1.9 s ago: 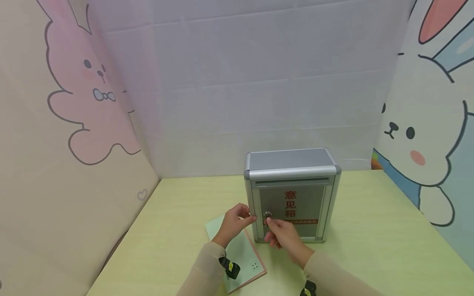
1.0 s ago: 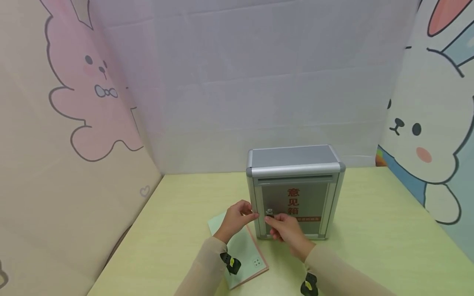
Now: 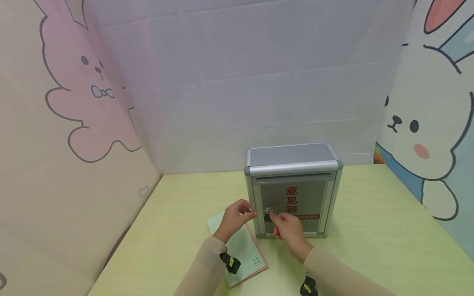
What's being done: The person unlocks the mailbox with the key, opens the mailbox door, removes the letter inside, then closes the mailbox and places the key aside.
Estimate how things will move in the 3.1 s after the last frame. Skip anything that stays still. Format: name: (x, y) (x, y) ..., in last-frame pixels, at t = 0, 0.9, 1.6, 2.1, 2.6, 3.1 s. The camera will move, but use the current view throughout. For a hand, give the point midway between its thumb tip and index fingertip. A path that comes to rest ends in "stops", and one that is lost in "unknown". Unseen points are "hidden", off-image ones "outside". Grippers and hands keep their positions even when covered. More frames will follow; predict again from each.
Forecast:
small keys with black heads: (268, 216) (268, 217) (268, 217) (270, 220) (275, 231) hidden
right hand: (270, 220) (271, 221) (271, 222) (272, 226) (277, 234) unknown

